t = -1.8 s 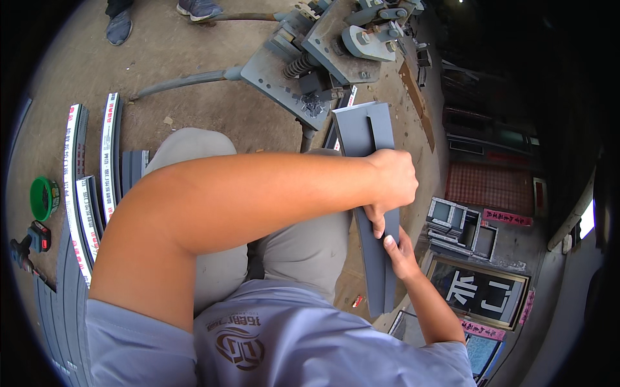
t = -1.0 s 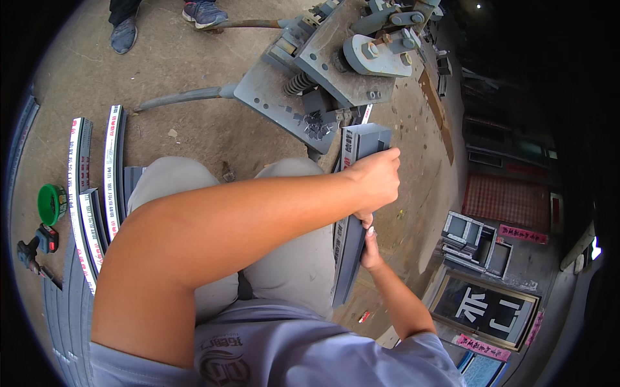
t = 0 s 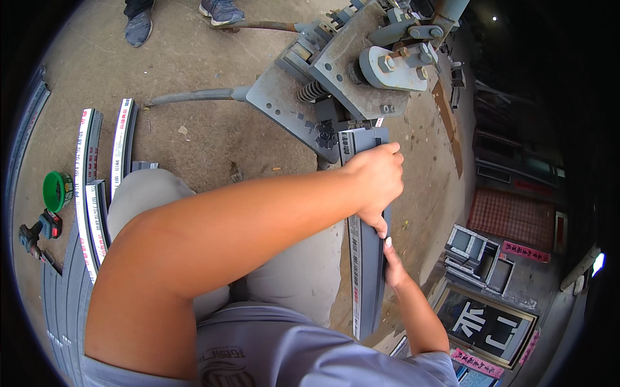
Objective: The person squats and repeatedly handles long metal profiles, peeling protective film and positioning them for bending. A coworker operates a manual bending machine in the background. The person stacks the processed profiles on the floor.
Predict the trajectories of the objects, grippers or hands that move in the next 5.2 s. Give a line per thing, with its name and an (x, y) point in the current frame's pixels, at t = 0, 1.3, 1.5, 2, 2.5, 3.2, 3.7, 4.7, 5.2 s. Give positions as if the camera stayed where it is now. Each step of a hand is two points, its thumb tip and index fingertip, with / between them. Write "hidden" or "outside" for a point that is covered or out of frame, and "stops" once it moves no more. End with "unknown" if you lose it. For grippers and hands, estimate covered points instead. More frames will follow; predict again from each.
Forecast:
gray metal profile with printed film: (368, 235) (378, 239) (378, 240) (375, 236) (369, 234) (364, 230) (382, 234) (425, 270) (411, 280)
left hand: (375, 229)/(375, 185) (385, 230)/(379, 198) (385, 229)/(379, 196) (382, 227)/(376, 188) (379, 223)/(376, 175) (374, 217)/(375, 165) (367, 238)/(398, 210) (395, 233)/(446, 215) (375, 244)/(422, 221)
right hand: (387, 239)/(366, 236) (400, 247)/(379, 245) (400, 246)/(378, 245) (395, 235)/(368, 234) (389, 226)/(364, 227) (385, 216)/(359, 219) (398, 208)/(369, 217) (443, 277)/(422, 272) (421, 288)/(409, 284)

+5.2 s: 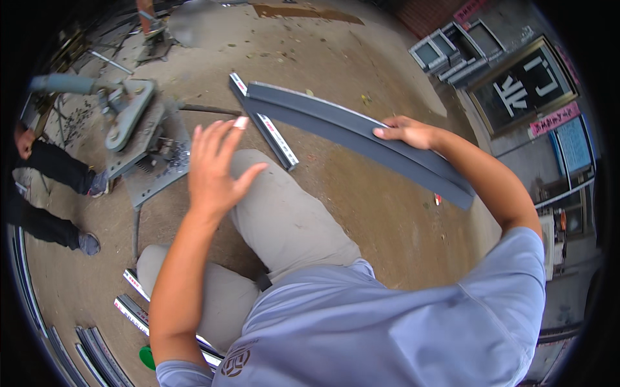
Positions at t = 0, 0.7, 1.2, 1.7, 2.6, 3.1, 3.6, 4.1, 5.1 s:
gray metal profile with printed film: (363, 135) (320, 130) (286, 120) (278, 115) (276, 109) stops
gray metal profile with white printed film and handwritten number: (187, 352) (187, 352) (187, 352) (187, 352) (187, 352) (187, 352) (187, 352) (187, 352) (172, 346)
left hand: (260, 167)/(245, 120) (163, 316)/(140, 298) (151, 330)/(134, 316) (154, 310)/(138, 295) (208, 306)/(189, 309) (242, 311)/(216, 317) (225, 322)/(203, 335) (221, 344)/(202, 354) (199, 351)/(174, 356)
right hand: (374, 131)/(377, 138) (317, 131)/(331, 130) (283, 120)/(296, 120) (279, 117)/(292, 110) (273, 137)/(273, 118) (260, 141)/(264, 119) (265, 138)/(269, 116) (265, 142)/(268, 118) (210, 187)/(203, 168)

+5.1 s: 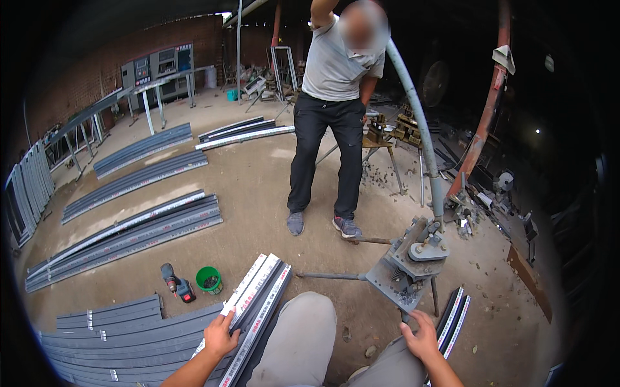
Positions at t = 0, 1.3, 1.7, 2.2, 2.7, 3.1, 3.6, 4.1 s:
gray metal profile with white printed film and handwritten number: (242, 310) (376, 306) (383, 297) (375, 301) (378, 297) (381, 296) stops
left hand: (239, 334)/(233, 310) (293, 324)/(301, 281) (313, 303)/(322, 267) (309, 314)/(310, 281) (317, 314)/(304, 285) (320, 314)/(312, 282) stops
right hand: (402, 327)/(411, 316) (411, 297)/(395, 300) (419, 301)/(399, 312) (407, 302)/(397, 323) (409, 297)/(398, 316) (410, 294)/(399, 313) stops

